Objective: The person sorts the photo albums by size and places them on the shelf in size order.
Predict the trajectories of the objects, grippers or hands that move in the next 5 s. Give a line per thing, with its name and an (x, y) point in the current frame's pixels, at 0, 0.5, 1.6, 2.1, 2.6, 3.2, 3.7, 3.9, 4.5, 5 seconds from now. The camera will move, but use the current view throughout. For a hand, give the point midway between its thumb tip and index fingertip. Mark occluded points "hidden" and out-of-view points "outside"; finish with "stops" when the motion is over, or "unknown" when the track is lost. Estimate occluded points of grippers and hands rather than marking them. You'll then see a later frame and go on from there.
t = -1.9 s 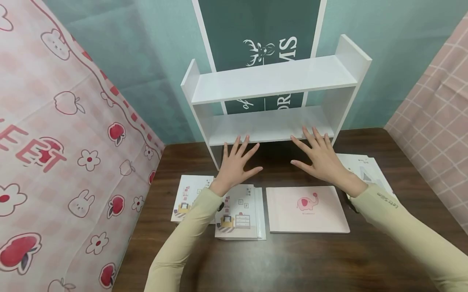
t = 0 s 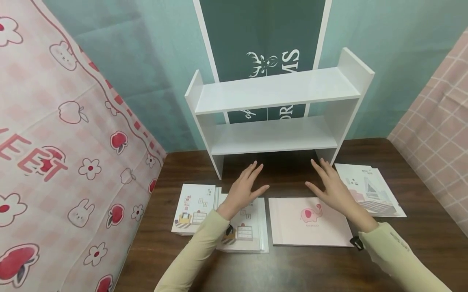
left hand: (271, 177) (275, 185) (280, 200) (281, 207) (279, 215) (277, 219) (282, 221) (282, 212) (278, 209) (277, 208)
right hand: (316, 174) (323, 182) (326, 193) (328, 199) (332, 202) (329, 204) (329, 205) (330, 205) (331, 211) (333, 213)

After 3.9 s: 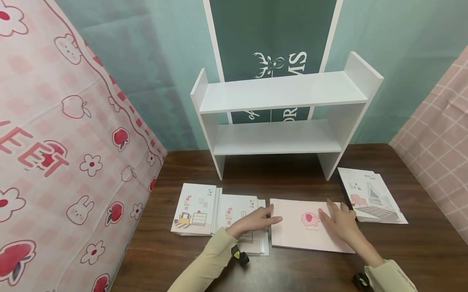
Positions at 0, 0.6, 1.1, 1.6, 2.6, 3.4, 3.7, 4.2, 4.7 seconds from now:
stack of pink elephant photo albums: (311, 225) (309, 223) (309, 223) (308, 222) (308, 223) (308, 222) (305, 221) (303, 220) (300, 216)
left hand: (284, 215) (280, 212) (279, 210) (278, 210) (278, 210) (277, 211) (274, 210) (272, 208) (268, 206)
right hand: (332, 209) (333, 215) (335, 217) (335, 217) (342, 220) (347, 220) (346, 219) (344, 220) (340, 215)

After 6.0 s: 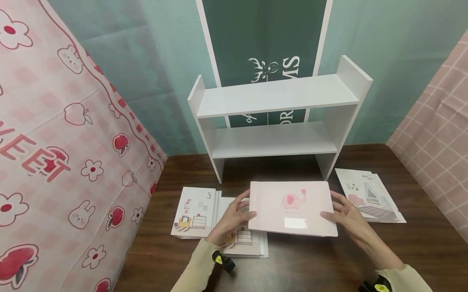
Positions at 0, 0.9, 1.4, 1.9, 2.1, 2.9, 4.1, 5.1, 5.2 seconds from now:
stack of pink elephant photo albums: (291, 208) (288, 205) (286, 203) (284, 200) (284, 199) (280, 195) (279, 188) (278, 184) (278, 183)
left hand: (258, 203) (254, 201) (252, 200) (249, 198) (248, 198) (246, 195) (243, 187) (240, 183) (239, 182)
right hand: (333, 203) (328, 200) (326, 197) (324, 194) (323, 194) (320, 189) (321, 183) stops

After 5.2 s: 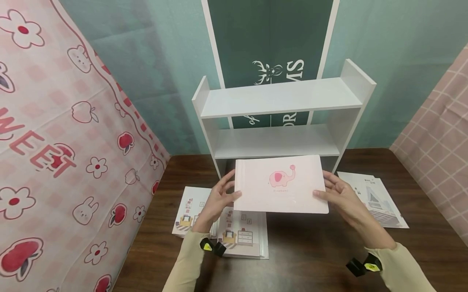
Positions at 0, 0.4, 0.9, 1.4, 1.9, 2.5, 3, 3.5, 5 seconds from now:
stack of pink elephant photo albums: (279, 184) (278, 182) (277, 181) (275, 179) (275, 178) (272, 176) (271, 173) (270, 171) (261, 163)
left hand: (241, 183) (240, 181) (239, 180) (236, 178) (234, 177) (232, 176) (230, 173) (229, 171) (217, 165)
right hand: (322, 183) (321, 183) (321, 182) (318, 179) (319, 178) (317, 176) (316, 174) (316, 171) (308, 163)

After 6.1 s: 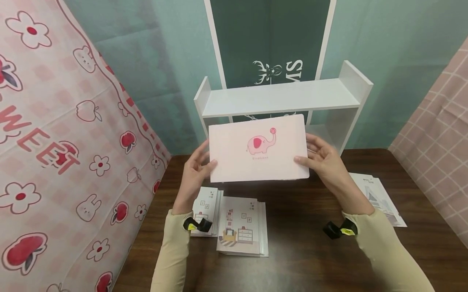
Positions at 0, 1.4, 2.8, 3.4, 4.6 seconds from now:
stack of pink elephant photo albums: (258, 149) (255, 135) (250, 128) stops
left hand: (216, 152) (213, 137) (211, 134) (217, 136) (219, 145)
right hand: (303, 148) (299, 131) (287, 128) (283, 137) (286, 139)

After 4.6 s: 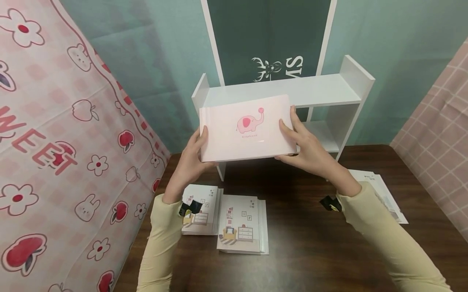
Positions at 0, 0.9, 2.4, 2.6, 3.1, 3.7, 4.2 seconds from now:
stack of pink elephant photo albums: (247, 129) (247, 125) (245, 119) (245, 118) (243, 116) (243, 114) (242, 112)
left hand: (216, 145) (213, 144) (210, 138) (210, 137) (208, 133) (208, 130) (207, 126)
right hand: (284, 140) (287, 138) (287, 134) (288, 133) (286, 127) (285, 123) (285, 121)

